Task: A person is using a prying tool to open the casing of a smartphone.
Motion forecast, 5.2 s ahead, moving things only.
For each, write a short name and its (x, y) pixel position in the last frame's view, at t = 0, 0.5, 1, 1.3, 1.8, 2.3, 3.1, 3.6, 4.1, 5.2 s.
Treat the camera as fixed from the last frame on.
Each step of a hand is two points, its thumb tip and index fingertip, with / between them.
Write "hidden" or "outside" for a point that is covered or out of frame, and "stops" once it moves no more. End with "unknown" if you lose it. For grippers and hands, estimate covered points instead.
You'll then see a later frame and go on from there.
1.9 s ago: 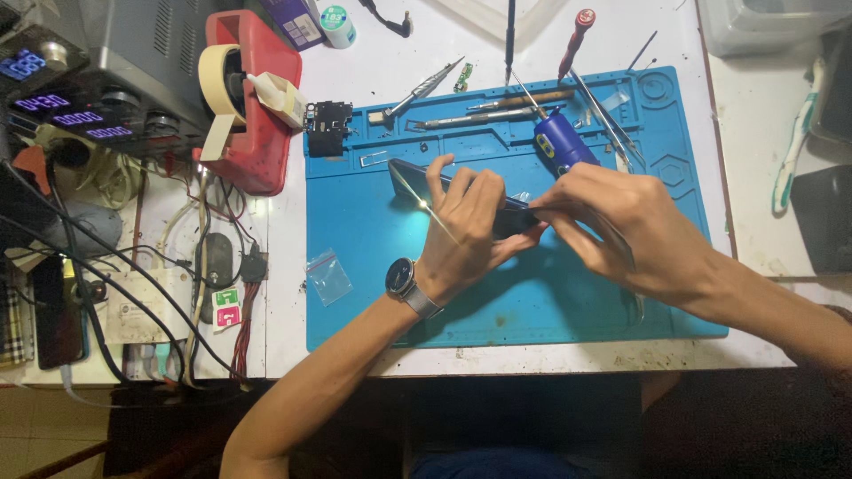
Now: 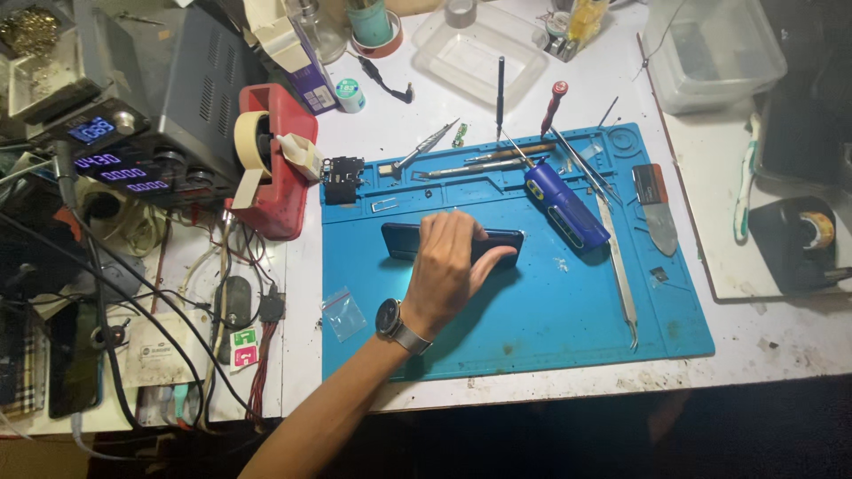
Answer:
blue tweezers: (582, 162) (582, 162) (582, 162) (582, 162) (577, 159) (625, 144) (570, 174) (545, 193) stops
left hand: (513, 249)/(481, 242) (510, 254)/(479, 250) (511, 259)/(478, 248) (512, 259)/(481, 247) (510, 261)/(480, 248) (512, 258)/(479, 243) (503, 249)/(480, 240) (496, 250)/(480, 240) (508, 242)/(481, 244) (532, 245)/(489, 239)

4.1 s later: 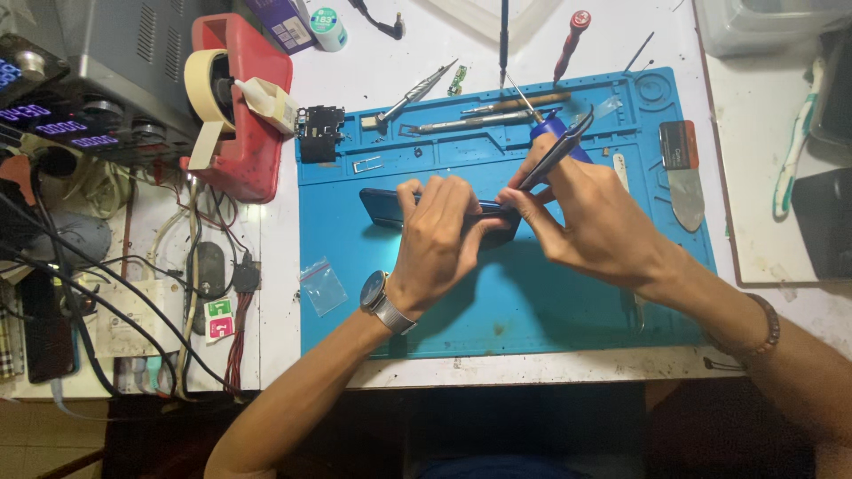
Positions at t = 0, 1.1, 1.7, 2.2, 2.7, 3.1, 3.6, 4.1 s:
blue tweezers: (552, 156) (547, 160) (564, 160) (541, 162) (520, 162) (560, 167) (600, 182) (596, 172)
left hand: (504, 215)/(471, 217) (531, 220)/(480, 212) (520, 216)/(490, 215) (517, 218)/(490, 216) (534, 223)/(486, 216) (527, 215)/(483, 223) (533, 220)/(483, 223) (516, 222)/(478, 218)
right hand: (508, 201)/(518, 179) (507, 190)/(488, 196) (516, 182)/(505, 209) (504, 185)/(499, 211) (497, 189)/(491, 207) (512, 190)/(503, 216) (543, 197)/(525, 222) (536, 191)/(524, 211)

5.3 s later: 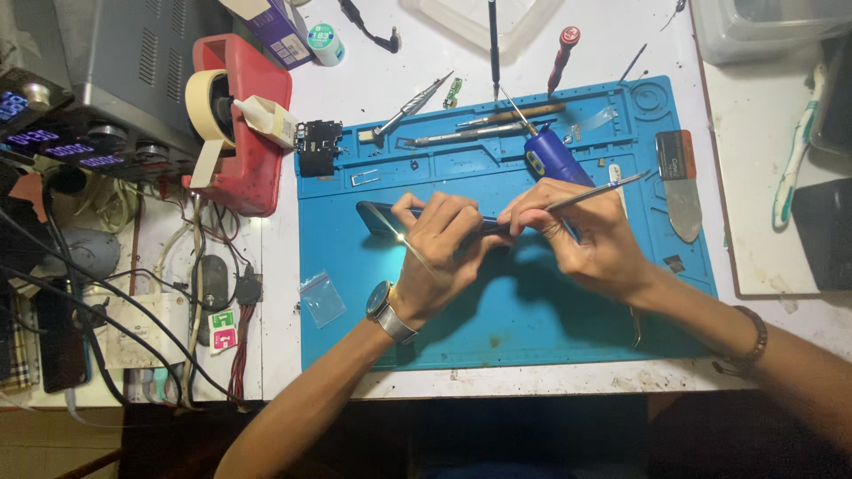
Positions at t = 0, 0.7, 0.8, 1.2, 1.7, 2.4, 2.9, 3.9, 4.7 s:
pry blade with orange and black handle: (679, 185) (679, 185) (679, 185) (679, 185) (702, 176) (570, 232) (558, 227) (492, 208) (481, 241)
blue tweezers: (586, 197) (732, 117) (697, 114) (634, 134) stops
left hand: (508, 233)/(476, 235) (514, 245)/(470, 222) (515, 247)/(470, 226) (511, 252)/(469, 236) (510, 251)/(467, 236) (508, 246)/(466, 231) (503, 243)/(467, 229) (483, 232)/(465, 228) (481, 232)/(463, 237)
right hand: (521, 212)/(513, 238) (702, 132)/(737, 131) (671, 135)/(696, 130) (667, 203)/(708, 203) (691, 190)/(713, 185) (514, 240)/(508, 231) (510, 233)/(502, 228) (492, 226)/(479, 227) (494, 250)/(478, 219)

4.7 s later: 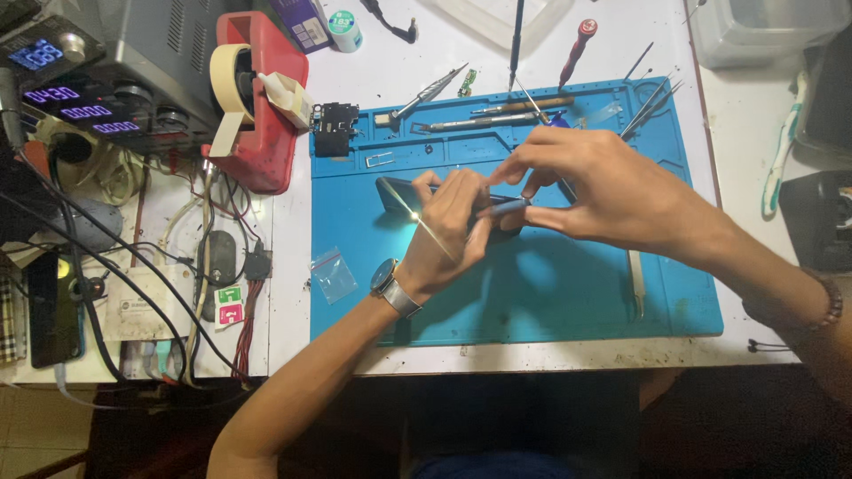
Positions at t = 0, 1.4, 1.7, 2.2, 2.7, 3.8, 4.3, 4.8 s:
pry blade with orange and black handle: (509, 205) (492, 187) (504, 189) (556, 181) (591, 197) (553, 210) (539, 205) (524, 202)
left hand: (500, 207)/(484, 209) (509, 200)/(493, 203) (501, 203)/(485, 205) (511, 207)/(489, 208) (518, 211)/(489, 210) (517, 213)/(500, 217) (521, 212)/(499, 220) (514, 212)/(493, 214)
right hand: (520, 214)/(507, 184) (524, 183)/(520, 199) (529, 192)/(525, 204) (530, 197)/(527, 205) (573, 232)/(548, 171) (577, 214)/(560, 222) (580, 211)/(561, 216) (567, 215)/(546, 215)

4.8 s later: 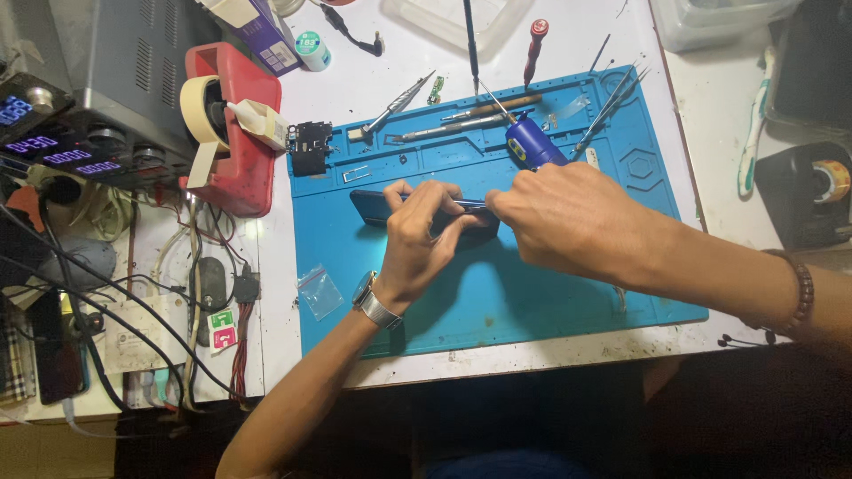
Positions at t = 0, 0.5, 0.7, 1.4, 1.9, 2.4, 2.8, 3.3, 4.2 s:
pry blade with orange and black handle: (490, 205) (502, 211) (501, 210) (505, 210) (502, 217) (505, 224) (505, 229) (488, 218) (441, 190)
left hand: (480, 217)/(458, 220) (479, 220)/(455, 218) (481, 221)/(453, 217) (478, 220)/(455, 213) (482, 223)/(457, 219) (485, 224)/(459, 224) (480, 213)/(455, 227) (468, 221)/(463, 222) (469, 214)/(400, 176)
right hand: (532, 215)/(513, 216) (533, 214)/(515, 228) (529, 217)/(512, 228) (526, 215)/(512, 227) (528, 219)/(516, 234) (531, 226)/(518, 235) (527, 230)/(516, 237) (528, 246)/(514, 246) (481, 194)/(492, 195)

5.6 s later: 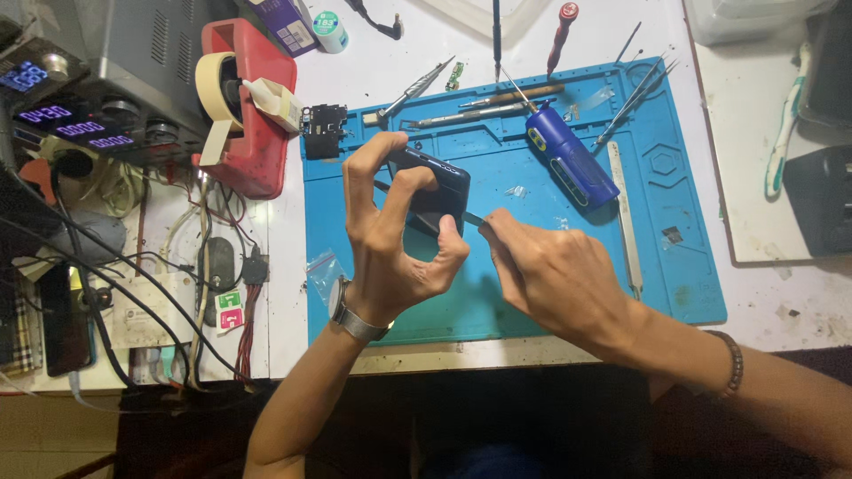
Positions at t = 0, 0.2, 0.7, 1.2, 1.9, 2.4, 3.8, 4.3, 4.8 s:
dark smartphone: (426, 193) (427, 198) (428, 199) (429, 194) (486, 176) (444, 151) (476, 231) stops
pry blade with orange and black handle: (495, 233) (502, 249) (507, 232) (643, 209) (696, 202) stops
left hand: (445, 220)/(431, 190) (439, 234)/(431, 187) (427, 254)/(434, 187) (417, 258)/(436, 189) (508, 223)/(483, 115) (459, 188)/(408, 100) (417, 196)/(465, 173) (420, 180)/(486, 158) (423, 202)/(425, 178)
right hand: (494, 244)/(499, 239) (492, 248)/(500, 246) (492, 229)/(498, 231) (636, 201)/(643, 210) (485, 171)/(509, 190) (488, 163)/(478, 154) (489, 184)/(488, 185) (498, 175)/(509, 189) (498, 174)/(508, 188)

